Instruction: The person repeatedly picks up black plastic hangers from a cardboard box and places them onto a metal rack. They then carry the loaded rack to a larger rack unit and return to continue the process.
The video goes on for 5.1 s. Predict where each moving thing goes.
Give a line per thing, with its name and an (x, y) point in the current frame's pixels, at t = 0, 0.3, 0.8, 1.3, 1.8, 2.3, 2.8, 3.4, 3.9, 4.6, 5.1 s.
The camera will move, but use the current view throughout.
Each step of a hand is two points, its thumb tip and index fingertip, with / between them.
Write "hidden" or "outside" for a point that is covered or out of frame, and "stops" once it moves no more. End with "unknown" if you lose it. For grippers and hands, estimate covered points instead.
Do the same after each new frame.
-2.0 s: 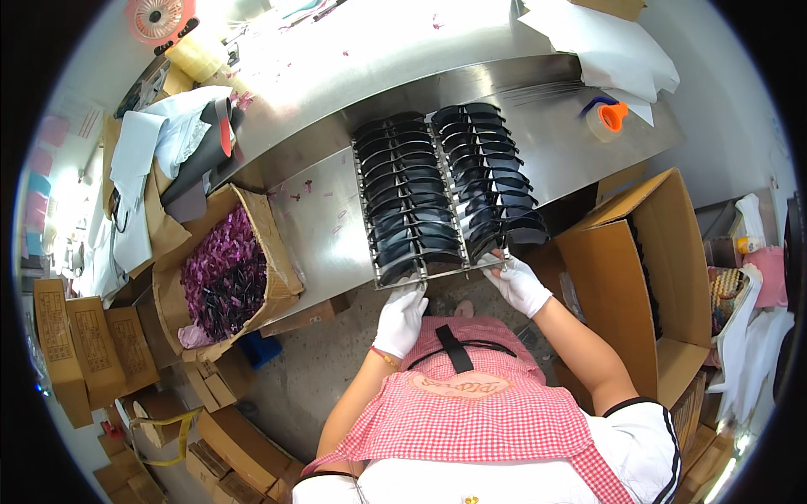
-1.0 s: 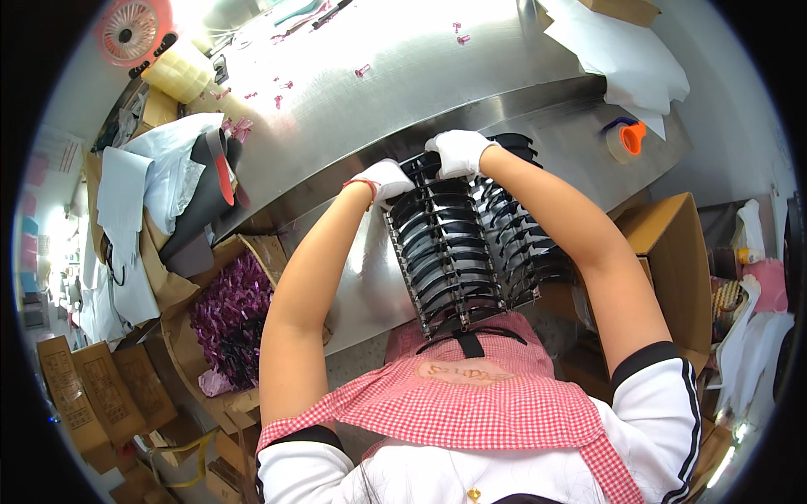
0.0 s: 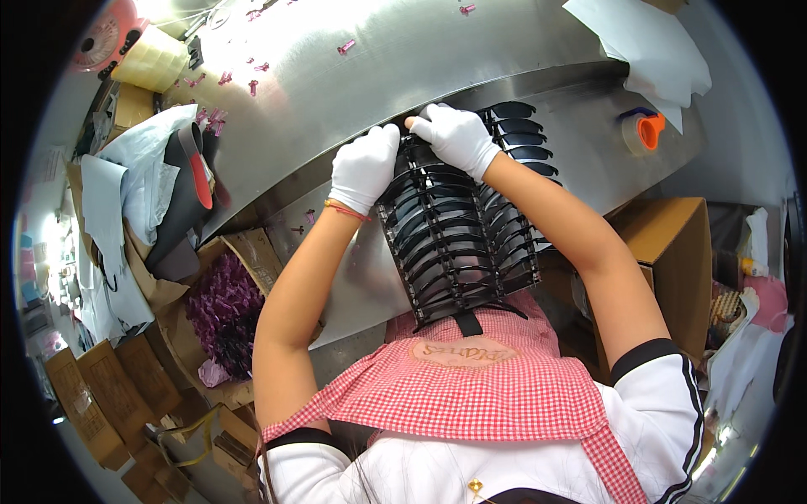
bunch of curved black plastic pieces: (410, 154) (413, 163) (414, 171) (422, 188) (424, 199) (430, 203) (529, 146) (701, 328) (630, 332) (608, 332) (631, 340)
left hand: (389, 144)/(389, 133) (410, 186)/(387, 173) (388, 180)/(391, 169) (421, 215)/(398, 188) (416, 216)/(409, 192) (401, 185)/(408, 168) (508, 183)/(441, 88) (695, 315)/(693, 312) (629, 340)/(619, 333) (598, 340)/(598, 324) (637, 324)/(629, 309)
right hand: (418, 133)/(411, 124) (439, 181)/(418, 147) (432, 164)/(427, 156) (437, 203)/(424, 166) (444, 201)/(420, 171) (426, 178)/(426, 167) (490, 165)/(513, 118) (657, 334)/(696, 328) (651, 400)/(659, 395) (637, 400)/(646, 396) (654, 390)/(663, 384)

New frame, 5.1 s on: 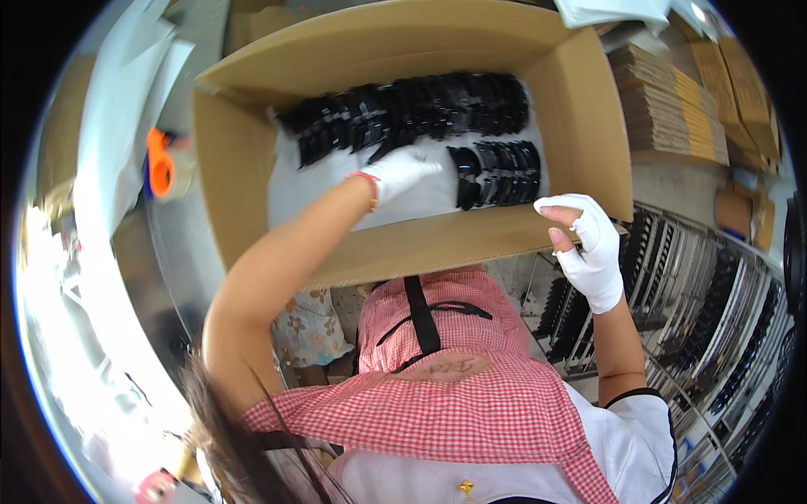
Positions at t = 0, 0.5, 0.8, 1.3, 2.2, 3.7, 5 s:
bunch of curved black plastic pieces: (261, 427) (261, 427) (271, 408) (264, 396) (256, 412) (214, 432) (458, 182)
left hand: (437, 172)/(421, 163) (210, 415)/(203, 406) (256, 410)/(257, 404) (254, 401)/(250, 399) (260, 414)/(248, 410) (223, 433)/(203, 419) (464, 196)/(458, 197)
right hand: (547, 231)/(543, 213) (279, 408)/(267, 405) (251, 396)/(236, 393) (249, 382)/(244, 380) (249, 400)/(242, 404) (241, 424)/(213, 399) (557, 247)/(557, 231)

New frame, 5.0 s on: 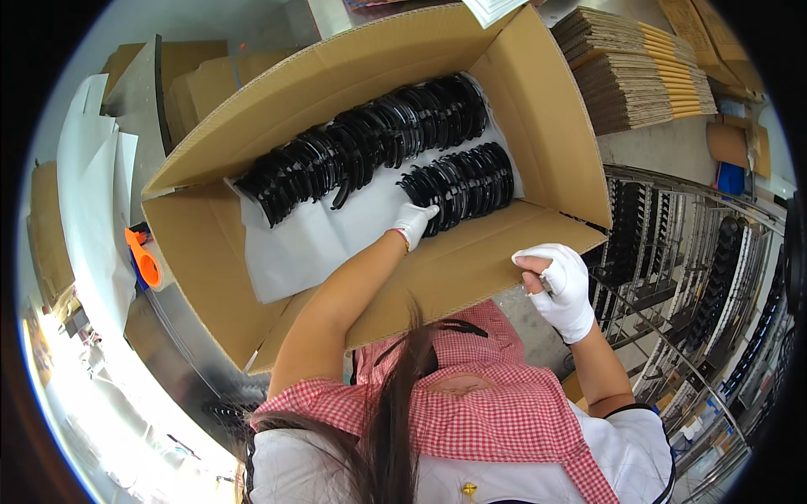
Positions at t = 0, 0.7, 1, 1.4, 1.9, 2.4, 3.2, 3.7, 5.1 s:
bunch of curved black plastic pieces: (229, 417) (229, 417) (229, 417) (229, 417) (229, 393) (221, 402) (228, 399) (239, 398) (205, 395)
left hand: (437, 209)/(432, 210) (346, 234)/(345, 220) (216, 400)/(206, 393) (229, 418)/(224, 415) (233, 398)/(231, 397) (225, 410)/(221, 409) (239, 407)/(228, 402) (253, 406)/(243, 403) (220, 401)/(226, 393)
right hand: (525, 272)/(521, 261) (450, 306)/(430, 309) (311, 421)/(298, 428) (217, 407)/(204, 399) (225, 385)/(224, 376) (210, 388)/(206, 386) (226, 389)/(217, 388) (242, 394)/(232, 383) (338, 384)/(317, 374)

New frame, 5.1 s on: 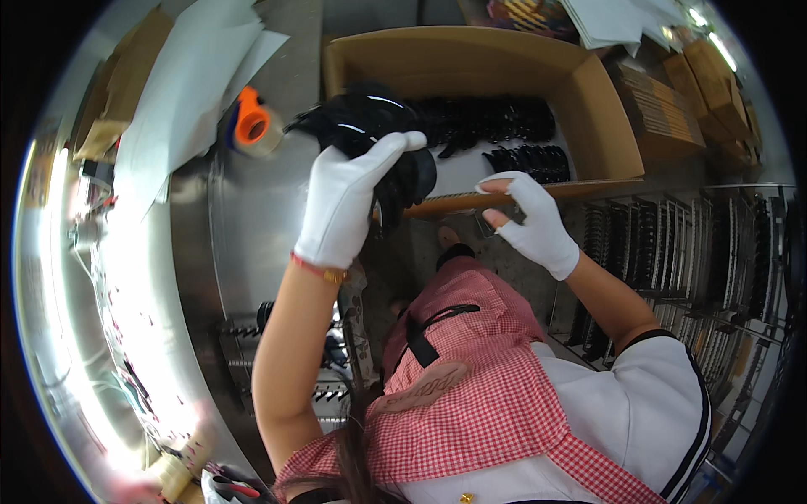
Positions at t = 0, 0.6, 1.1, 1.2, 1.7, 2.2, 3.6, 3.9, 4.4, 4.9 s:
bunch of curved black plastic pieces: (372, 145) (454, 202) (474, 194) stops
bunch of curved black plastic pieces: (308, 326) (308, 326) (308, 326) (308, 326) (308, 326) (303, 323) (264, 338) (323, 328) (287, 337) (270, 353)
left hand: (403, 145)/(412, 144) (482, 188)/(473, 197) (494, 190)/(475, 194) (487, 175)/(466, 180) (250, 320)/(239, 314) (295, 333)/(295, 334) (286, 340)/(262, 342) (344, 339)/(319, 331) (290, 345)/(274, 340) (305, 329)/(258, 313)
right hand: (487, 217)/(481, 190) (604, 210)/(607, 195) (596, 191)/(594, 177) (583, 189)/(581, 175) (359, 306)/(343, 303) (292, 305)/(297, 297) (272, 323)/(261, 321) (342, 317)/(318, 311) (300, 313)/(283, 313) (311, 351)/(294, 320)

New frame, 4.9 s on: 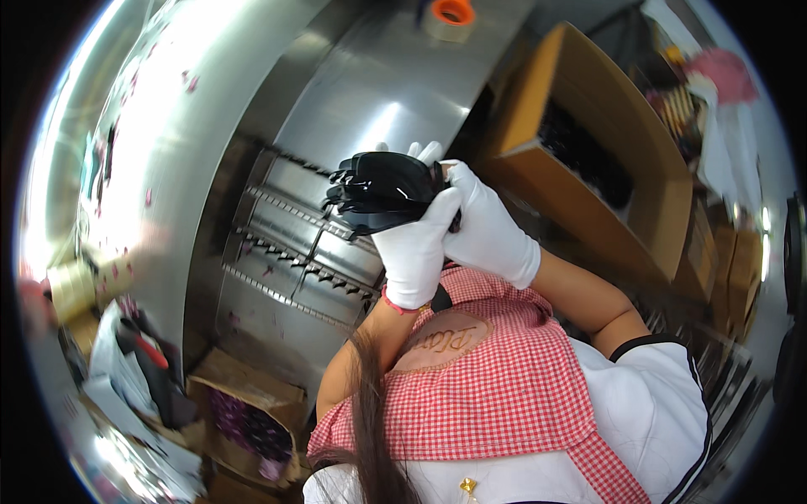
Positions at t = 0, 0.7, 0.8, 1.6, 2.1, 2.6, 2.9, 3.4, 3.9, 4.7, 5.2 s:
bunch of curved black plastic pieces: (388, 192) (639, 151) (635, 152) (535, 189) (561, 188) (561, 188) (561, 188) (561, 188) (561, 188) (561, 188) hidden
single curved black plastic piece: hidden (653, 176) (674, 195) (653, 237) (641, 140) (581, 102) (561, 94) (563, 97) (607, 149) (607, 276) (660, 203)
left hand: (453, 193)/(391, 145) (655, 163)/(653, 159) (650, 161)/(647, 166) (548, 195)/(533, 190) (651, 157)/(640, 153) (598, 114)/(570, 120) (584, 105)/(554, 116) (582, 107)/(557, 116) (614, 159)/(599, 158) (593, 285)/(594, 267) (596, 269)/(587, 262)
right hand: (420, 222)/(428, 179) (650, 191)/(654, 177) (672, 199)/(667, 186) (657, 237)/(649, 229) (640, 162)/(647, 136) (583, 126)/(590, 113) (565, 119)/(574, 106) (567, 122)/(577, 115) (612, 150)/(596, 140) (611, 258)/(583, 263) (654, 204)/(642, 204)

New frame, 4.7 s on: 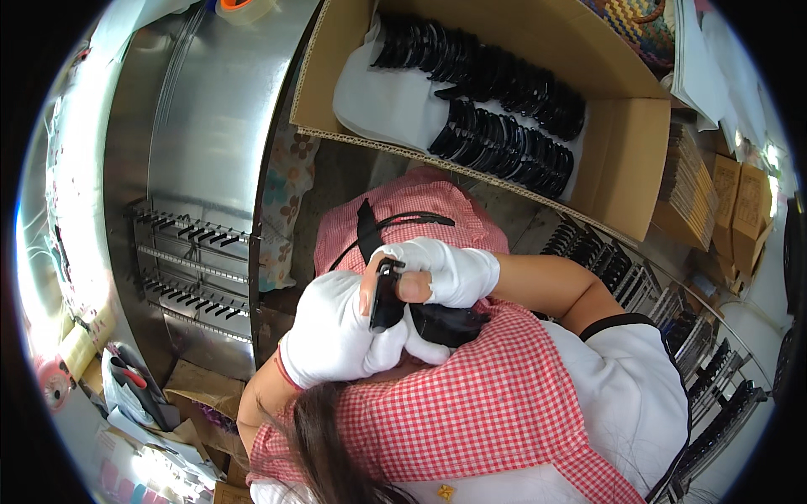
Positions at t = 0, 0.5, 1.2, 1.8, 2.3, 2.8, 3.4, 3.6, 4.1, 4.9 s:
metal rack: (198, 267) (198, 267) (198, 267) (198, 267) (184, 311) (149, 458) (169, 471) (180, 465) (184, 458) (140, 377)
single curved black plastic piece: (416, 309) (506, 177) (455, 118) hidden hidden hidden hidden hidden hidden hidden
small dark clip: hidden (372, 321) (332, 246) hidden hidden hidden hidden hidden hidden hidden
thin metal rod: hidden hidden hidden hidden hidden hidden (193, 410) (177, 385) (158, 409) (127, 186)
left hand: (401, 317)/(395, 294) (361, 317)/(352, 303) (312, 242)/(335, 248) (233, 467)/(221, 445) (291, 330)/(292, 323) (169, 411)/(152, 430) (182, 448)/(153, 456) (193, 449)/(167, 458) (202, 448)/(174, 450) (171, 368)/(124, 351)
right hand: (399, 293)/(363, 296) (488, 182)/(454, 188) (448, 124)/(455, 132) (285, 91)/(292, 86) (229, 261)/(199, 249) (128, 379)/(154, 370) (168, 387)/(182, 384) (152, 365)/(164, 363) (147, 393)/(153, 385) (124, 157)/(130, 124)

